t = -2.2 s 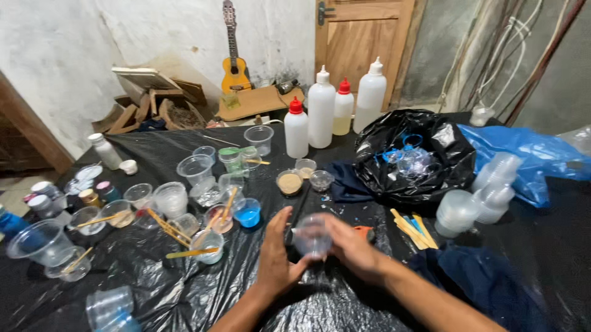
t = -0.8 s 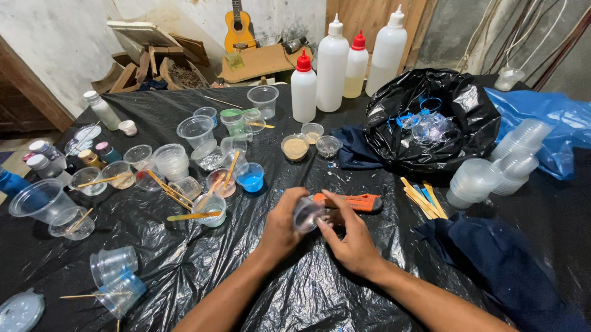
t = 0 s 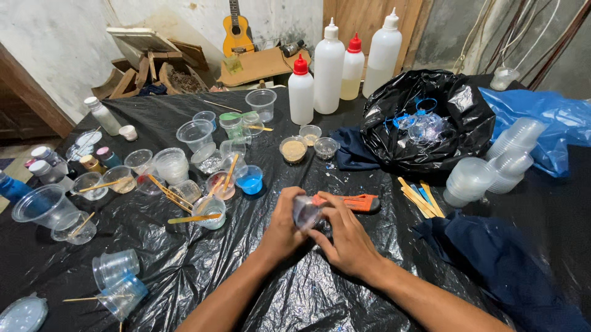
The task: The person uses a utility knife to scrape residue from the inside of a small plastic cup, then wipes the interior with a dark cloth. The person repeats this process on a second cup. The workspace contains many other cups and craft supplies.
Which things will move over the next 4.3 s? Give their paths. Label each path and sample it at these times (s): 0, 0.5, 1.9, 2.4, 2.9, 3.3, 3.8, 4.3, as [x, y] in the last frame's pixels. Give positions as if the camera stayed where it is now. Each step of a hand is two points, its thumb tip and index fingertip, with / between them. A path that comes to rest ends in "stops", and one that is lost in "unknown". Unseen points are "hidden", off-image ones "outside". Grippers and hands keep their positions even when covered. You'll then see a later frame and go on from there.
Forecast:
small clear plastic cup: [307, 212] [304, 213] [313, 216] [306, 216] [308, 217] [306, 213] [305, 208] [299, 202]
left hand: [310, 225]/[305, 195] [318, 221]/[306, 200] [319, 227]/[309, 194] [314, 224]/[306, 198] [315, 226]/[306, 201] [311, 224]/[305, 198] [306, 217]/[299, 195] [305, 211]/[291, 186]
right hand: [312, 233]/[319, 215] [310, 236]/[311, 203] [307, 244]/[309, 206] [308, 246]/[313, 203] [307, 247]/[311, 204] [307, 247]/[307, 209] [308, 245]/[308, 209] [308, 240]/[308, 214]

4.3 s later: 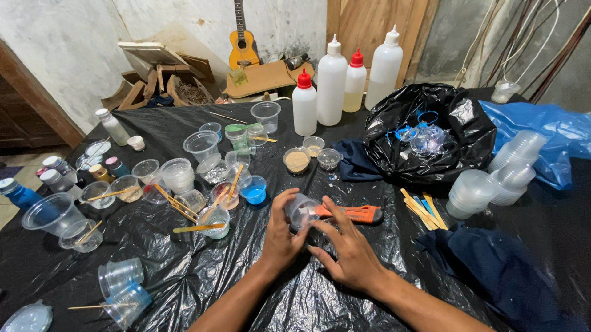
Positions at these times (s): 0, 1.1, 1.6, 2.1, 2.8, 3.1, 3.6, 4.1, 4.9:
small clear plastic cup: [303, 212] [308, 216] [315, 221] [311, 221] [310, 222] [317, 220] [316, 227] [317, 230] [314, 224]
left hand: [309, 221]/[295, 196] [306, 231]/[305, 202] [312, 232]/[311, 207] [318, 231]/[301, 195] [320, 229]/[314, 201] [328, 237]/[313, 195] [330, 241]/[310, 207] [328, 248]/[314, 216] [320, 238]/[305, 213]
right hand: [312, 250]/[312, 224] [312, 247]/[319, 214] [309, 251]/[313, 215] [314, 246]/[325, 203] [318, 244]/[322, 205] [316, 247]/[330, 198] [311, 257]/[320, 212] [324, 241]/[321, 221] [316, 249]/[315, 215]

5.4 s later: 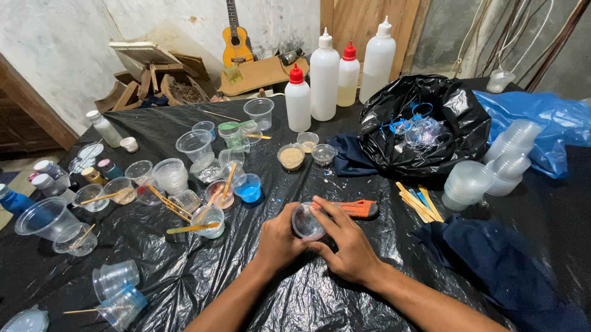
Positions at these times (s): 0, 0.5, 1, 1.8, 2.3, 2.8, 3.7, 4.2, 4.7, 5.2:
small clear plastic cup: [309, 221] [310, 224] [308, 225] [309, 223] [311, 225] [309, 227] [310, 222] [310, 226] [316, 232] [366, 164]
left hand: [320, 234]/[301, 212] [319, 233]/[308, 209] [315, 230]/[306, 208] [313, 227]/[303, 206] [321, 231]/[312, 212] [318, 234]/[302, 209] [327, 241]/[305, 196] [322, 236]/[313, 201] [326, 239]/[311, 194] [322, 229]/[310, 192]
right hand: [310, 244]/[311, 207] [313, 244]/[312, 210] [313, 244]/[307, 215] [309, 245]/[308, 230] [325, 230]/[321, 230] [304, 252]/[313, 201] [310, 245]/[322, 197] [305, 249]/[311, 207] [307, 249]/[316, 215] [356, 168]/[370, 156]

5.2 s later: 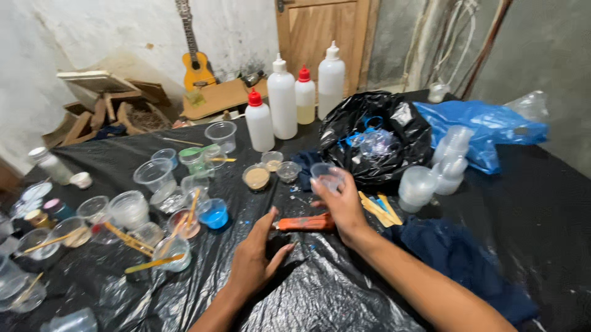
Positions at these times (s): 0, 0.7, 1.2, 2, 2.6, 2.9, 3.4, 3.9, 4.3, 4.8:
small clear plastic cup: [326, 179] [373, 132] [363, 108] [267, 239] [262, 233] [260, 233] [269, 244] hidden hidden hidden
dark navy cloth: [441, 255] [441, 255] [441, 255] [441, 255] [459, 257] [434, 248] [289, 230] [212, 299] [222, 296] [202, 301]
left hand: [290, 247]/[275, 211] [292, 249]/[285, 219] [286, 246]/[280, 217] [289, 257]/[262, 215] [281, 240]/[260, 213] [284, 246]/[256, 216] [286, 255]/[272, 227] [279, 259]/[266, 231] [283, 259]/[273, 231] [277, 265]/[271, 236]
right hand: [316, 184]/[329, 170] [379, 120]/[371, 117] [356, 118]/[376, 96] [278, 259]/[266, 210] [409, 245]/[404, 250] [435, 212]/[411, 198] [340, 170]/[334, 155] [269, 316]/[277, 263] [262, 309]/[256, 258] [253, 308]/[246, 263]

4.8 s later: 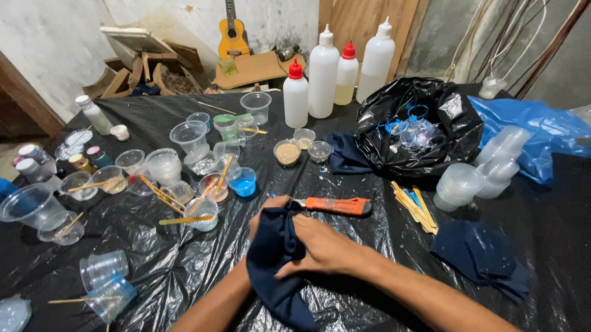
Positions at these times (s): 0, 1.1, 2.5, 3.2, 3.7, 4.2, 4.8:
small clear plastic cup: hidden [296, 206] hidden [299, 218] [290, 206] [300, 210] [313, 213]
dark navy cloth: [274, 260] [293, 240] [307, 279] [317, 277] [360, 275] [408, 284] [423, 264]
left hand: [304, 241]/[301, 212] [306, 217]/[292, 186] [292, 212]/[294, 194] [312, 227]/[306, 205] [309, 218]/[285, 189] [314, 226]/[292, 194] [317, 234]/[300, 194]
right hand: [279, 277]/[275, 234] [300, 256]/[293, 227] [265, 243]/[272, 211] [293, 241]/[304, 246] [328, 228]/[355, 236] [378, 265]/[380, 213] [309, 228]/[309, 188]

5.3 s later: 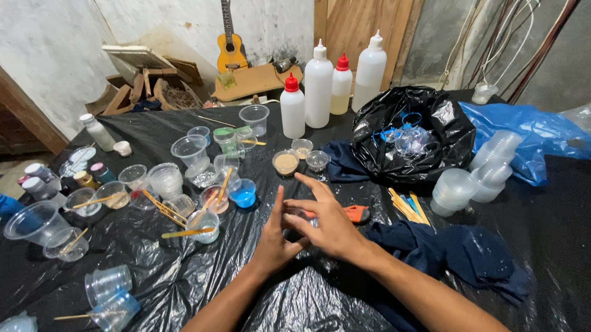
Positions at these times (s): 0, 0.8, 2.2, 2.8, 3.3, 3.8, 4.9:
small clear plastic cup: [301, 221] [313, 219] [299, 222] [296, 221] [296, 216] [296, 210] [320, 245]
dark navy cloth: [406, 254] [406, 254] [398, 283] [338, 256] [292, 245] [313, 265] [333, 204]
left hand: [311, 237]/[278, 189] [312, 238]/[287, 190] [311, 235]/[291, 206] [313, 231]/[297, 206] [307, 235]/[296, 215] [305, 227]/[290, 194] [320, 254]/[322, 225]
right hand: [287, 218]/[283, 204] [313, 180]/[313, 180] [362, 232]/[361, 203] [340, 205]/[331, 191] [302, 238]/[289, 229] [315, 241]/[310, 232] [354, 175]/[342, 171]

